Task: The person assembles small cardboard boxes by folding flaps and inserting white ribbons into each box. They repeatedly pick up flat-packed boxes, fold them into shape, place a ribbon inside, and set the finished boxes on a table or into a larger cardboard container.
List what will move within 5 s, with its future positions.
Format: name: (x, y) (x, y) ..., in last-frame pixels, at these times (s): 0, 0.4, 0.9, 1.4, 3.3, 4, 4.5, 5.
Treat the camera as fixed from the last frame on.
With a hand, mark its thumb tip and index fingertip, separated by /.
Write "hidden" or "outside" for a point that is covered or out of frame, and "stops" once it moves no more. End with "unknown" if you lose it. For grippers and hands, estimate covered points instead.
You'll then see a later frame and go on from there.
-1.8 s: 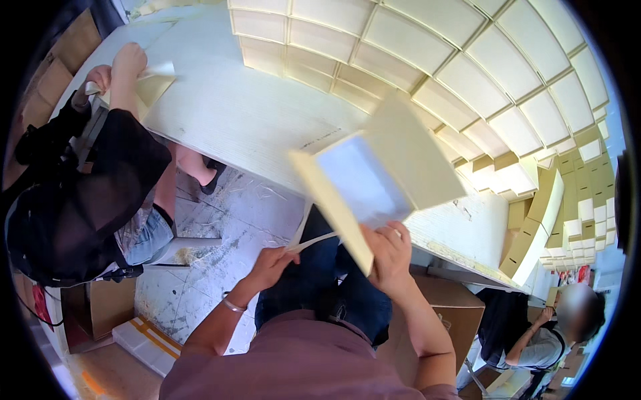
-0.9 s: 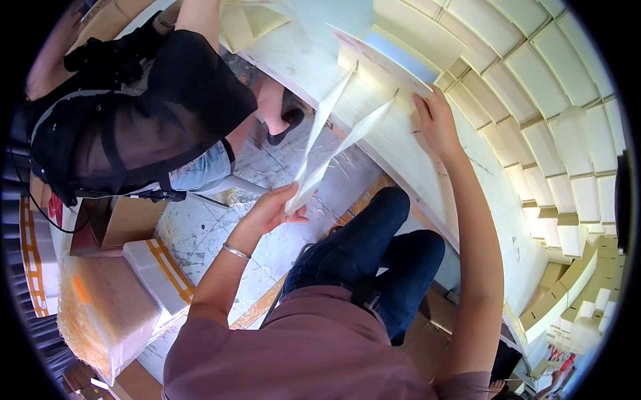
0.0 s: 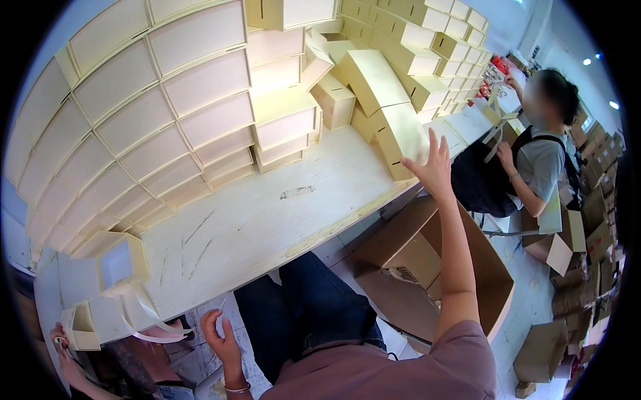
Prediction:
cream cardboard gift box: hidden outside outside outside (252, 267) (258, 255) (253, 256) (257, 267)
left hand: (225, 320)/(220, 314) (235, 296)/(235, 295) (173, 298)/(175, 296) (217, 263)/(215, 268) (212, 218)/(206, 230) (205, 253)/(202, 248) (204, 176)/(219, 197) (214, 274)/(195, 253)
right hand: (402, 159)/(432, 128) (343, 101)/(368, 50) outside outside (287, 235)/(276, 207) (278, 242)/(281, 242) (299, 283)/(283, 277) (272, 309)/(259, 294)

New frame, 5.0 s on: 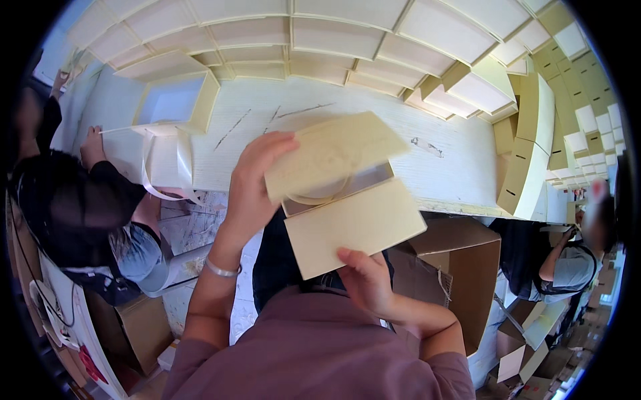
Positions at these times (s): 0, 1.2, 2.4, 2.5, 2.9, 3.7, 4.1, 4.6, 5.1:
cream cardboard gift box: (343, 192) (359, 149) (359, 149) (359, 149) (359, 149) (359, 149) (371, 156) (377, 153) (378, 154)
white satin ribbon: (322, 190) (314, 137) (453, 107) (478, 115) (455, 196) (406, 140) (427, 207) (396, 227) (378, 223)
left hand: (306, 179)/(292, 140) (283, 146)/(295, 134) (294, 102)/(291, 113) (297, 105)/(299, 115) (341, 125)/(351, 108) (380, 124)/(372, 135) (332, 162)/(330, 113) (313, 149)/(309, 141) (319, 178)/(308, 164)
right hand: (344, 252)/(335, 226) (330, 128)/(336, 156) (595, 182)/(602, 154) (595, 181)/(590, 152) (598, 194)/(577, 163) (411, 141)/(406, 138) (361, 145)/(353, 142) (336, 161)/(333, 163) (336, 143)/(331, 139)

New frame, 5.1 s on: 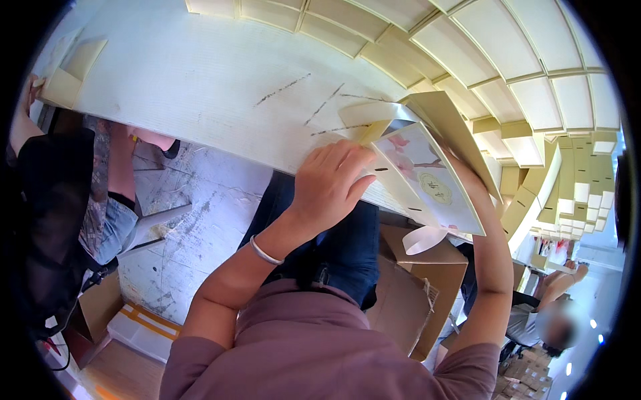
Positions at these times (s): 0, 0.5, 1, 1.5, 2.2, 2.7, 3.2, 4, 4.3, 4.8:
cream cardboard gift box: (426, 170) (430, 171) (430, 169) (429, 166) (449, 170) (458, 161) (418, 147) (380, 151) (375, 145) (396, 145)
white satin ribbon: (425, 239) (393, 235) (408, 230) (410, 168) (424, 202) (413, 183) (408, 185) (389, 122) (375, 122) (358, 132)
left hand: (370, 177)/(369, 160) (375, 178)/(371, 158) (376, 175)/(372, 158) (349, 168)/(350, 165) (320, 225)/(306, 186) (415, 173)/(415, 148) (357, 53)/(359, 86) (336, 32)/(352, 77) (340, 34)/(347, 74) (356, 67)/(336, 46)
right hand: (403, 149)/(391, 140) (402, 152)/(390, 140) (405, 150)/(393, 135) (412, 160)/(399, 144) (432, 154)/(421, 138) (405, 127)/(403, 103) (407, 168)/(401, 173) (380, 186)/(375, 186) (374, 185)/(368, 184) (367, 185)/(361, 182)

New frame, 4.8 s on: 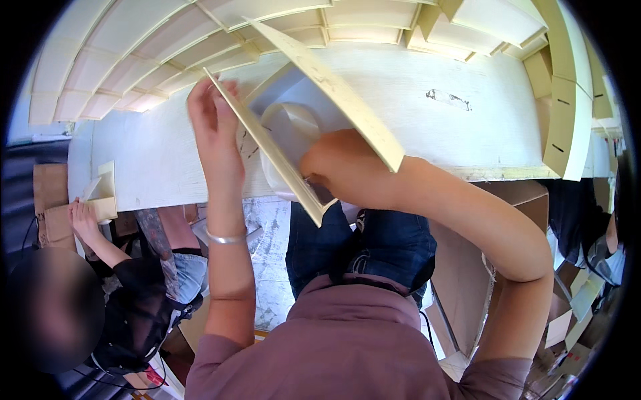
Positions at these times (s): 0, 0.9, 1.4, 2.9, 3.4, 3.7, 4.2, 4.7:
cream cardboard gift box: (301, 130) (312, 129) (302, 134) (94, 196) stops
white satin ribbon: (285, 130) (201, 274) (295, 221) hidden hidden hidden hidden hidden
cream cardboard gift box: hidden hidden hidden hidden hidden (312, 179) (315, 140) (332, 154)
left hand: (223, 91)/(213, 81) (302, 234)/(296, 231) (344, 212)/(351, 228) unknown
right hand: (319, 176)/(315, 175) (367, 123)/(350, 119) (345, 193)/(335, 177) unknown

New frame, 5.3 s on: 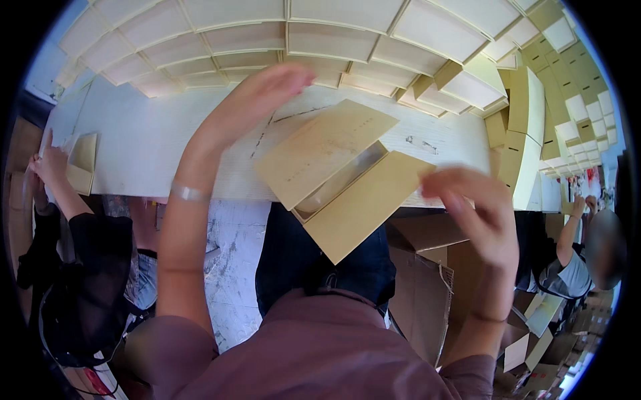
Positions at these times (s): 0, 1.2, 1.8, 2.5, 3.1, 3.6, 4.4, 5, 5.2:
cream cardboard gift box: (343, 180) (343, 180) (343, 180) (376, 193) (363, 209) (363, 206) (366, 208) (367, 207) (367, 202)
white satin ribbon: hidden (338, 122) (372, 149) (342, 176) hidden hidden (375, 211) (356, 204) (347, 202)
left hand: (304, 75)/(314, 78) (316, 130)/(319, 130) (371, 158)/(373, 138) (316, 217)/(327, 200) (307, 235)/(314, 221) (310, 235)/(316, 219) (317, 234)/(322, 217) (317, 232)/(322, 215) (317, 220)/(323, 203)
right hand: (444, 200)/(430, 196) (397, 148)/(394, 140) (372, 148)/(360, 112) (347, 171)/(346, 169) (350, 219)/(346, 208) (351, 214)/(345, 204) (356, 196)/(347, 189) (365, 198)/(354, 192) (353, 194)/(342, 189)

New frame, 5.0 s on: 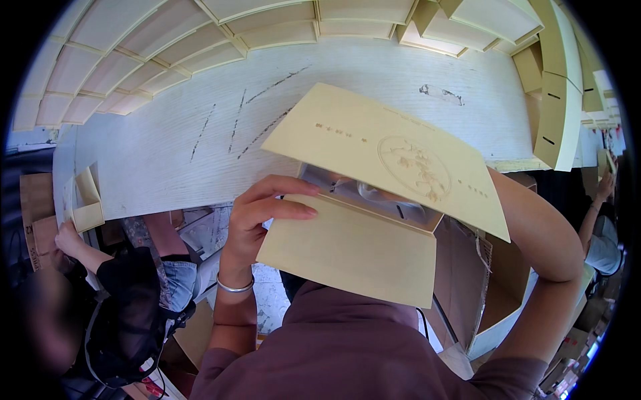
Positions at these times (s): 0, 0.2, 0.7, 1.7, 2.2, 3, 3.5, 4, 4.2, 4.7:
cream cardboard gift box: (371, 198) (370, 191) (385, 158) (425, 118) (356, 131) (330, 140) (334, 135) (332, 134) (330, 134) (321, 144)
white satin ribbon: (361, 189) (350, 187) (392, 168) (397, 127) (367, 150) (339, 155) (342, 89) (338, 91) (327, 93) (297, 104)
left hand: (313, 233)/(313, 214) (312, 218)/(312, 198) (311, 191)/(307, 185) (371, 199)/(382, 187) (278, 177)/(296, 182) (269, 186)/(267, 190) (272, 182)/(270, 188) (270, 180)/(266, 189) (271, 181)/(267, 189) (335, 187)/(316, 171)
right hand: (371, 180)/(355, 175) (357, 175)/(340, 172) (349, 150)/(335, 144) (448, 130)/(422, 119) (394, 146)/(375, 149) (362, 154)/(359, 132) (371, 160)/(372, 156) (391, 173)/(385, 164) (379, 169)/(369, 159) (363, 162)/(351, 161)

